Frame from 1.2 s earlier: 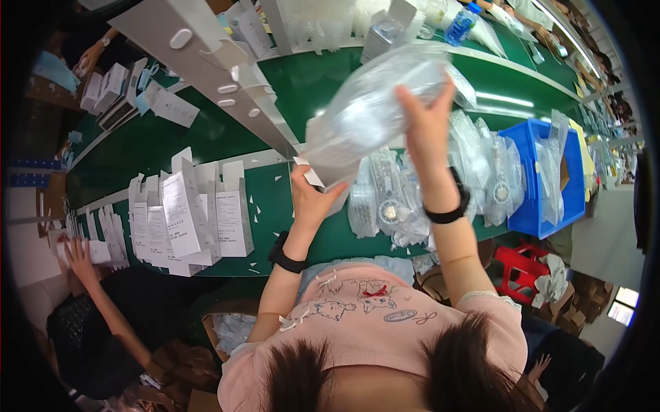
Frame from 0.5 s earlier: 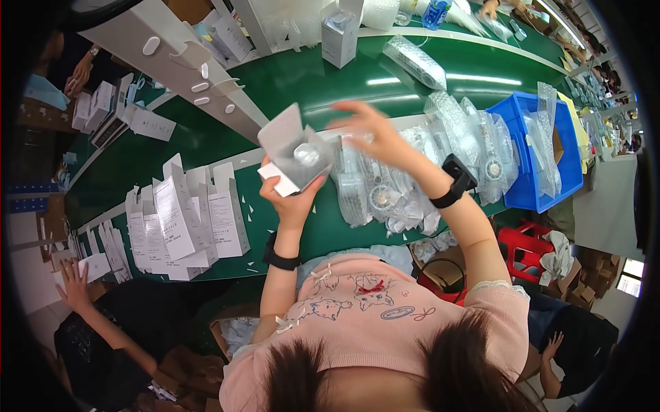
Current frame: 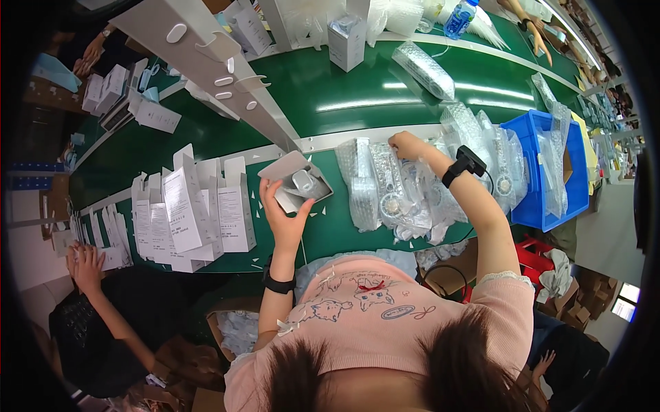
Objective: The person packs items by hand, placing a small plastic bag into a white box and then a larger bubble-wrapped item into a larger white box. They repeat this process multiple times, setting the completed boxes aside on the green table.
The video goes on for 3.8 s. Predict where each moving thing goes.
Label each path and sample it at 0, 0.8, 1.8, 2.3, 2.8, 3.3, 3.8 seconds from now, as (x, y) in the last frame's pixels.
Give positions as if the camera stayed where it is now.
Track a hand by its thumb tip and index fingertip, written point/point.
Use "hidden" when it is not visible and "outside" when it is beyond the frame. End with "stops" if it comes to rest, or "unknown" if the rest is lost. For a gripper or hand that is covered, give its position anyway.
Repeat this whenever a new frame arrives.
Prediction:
white product box: (296, 185) (301, 180) (294, 179) (301, 183) (410, 63) (411, 41) (411, 41)
small plastic bag: hidden (401, 141) (300, 189) (316, 194) hidden hidden hidden
white product box: (235, 213) (235, 213) (235, 213) (235, 213) (291, 208) (283, 216) (317, 165)
bubble-wrapped item: (424, 70) (424, 70) (424, 70) (424, 70) (424, 70) (424, 70) (351, 69)
left hand: (310, 202)/(279, 183) (304, 192)/(289, 181) (292, 181)/(285, 180) (264, 192)/(247, 181) (302, 226)/(278, 196) (297, 234)/(273, 195) (324, 191)/(300, 161)
right hand: (397, 159)/(392, 151) (411, 110)/(411, 111) (316, 196)/(305, 189) (326, 200)/(313, 166) (415, 88)/(423, 55) (380, 97)/(388, 81) (358, 79)/(364, 36)

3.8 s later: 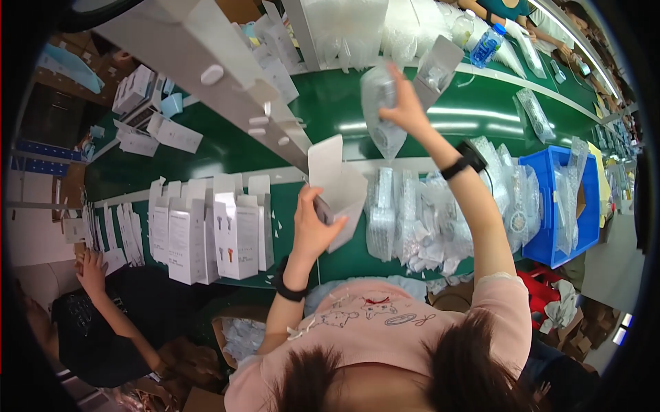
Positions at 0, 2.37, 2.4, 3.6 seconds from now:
white product box: (338, 196) (316, 208) (316, 209) (411, 91)
white product box: (264, 225) (264, 225) (264, 225) (333, 252)
left hand: (343, 221)/(321, 191) (308, 213)/(299, 209) (307, 213)/(297, 208) (347, 251)/(328, 217)
right hand: (384, 109)/(392, 65) (343, 235)/(331, 222) (342, 237)/(328, 222) (403, 151)/(416, 140)

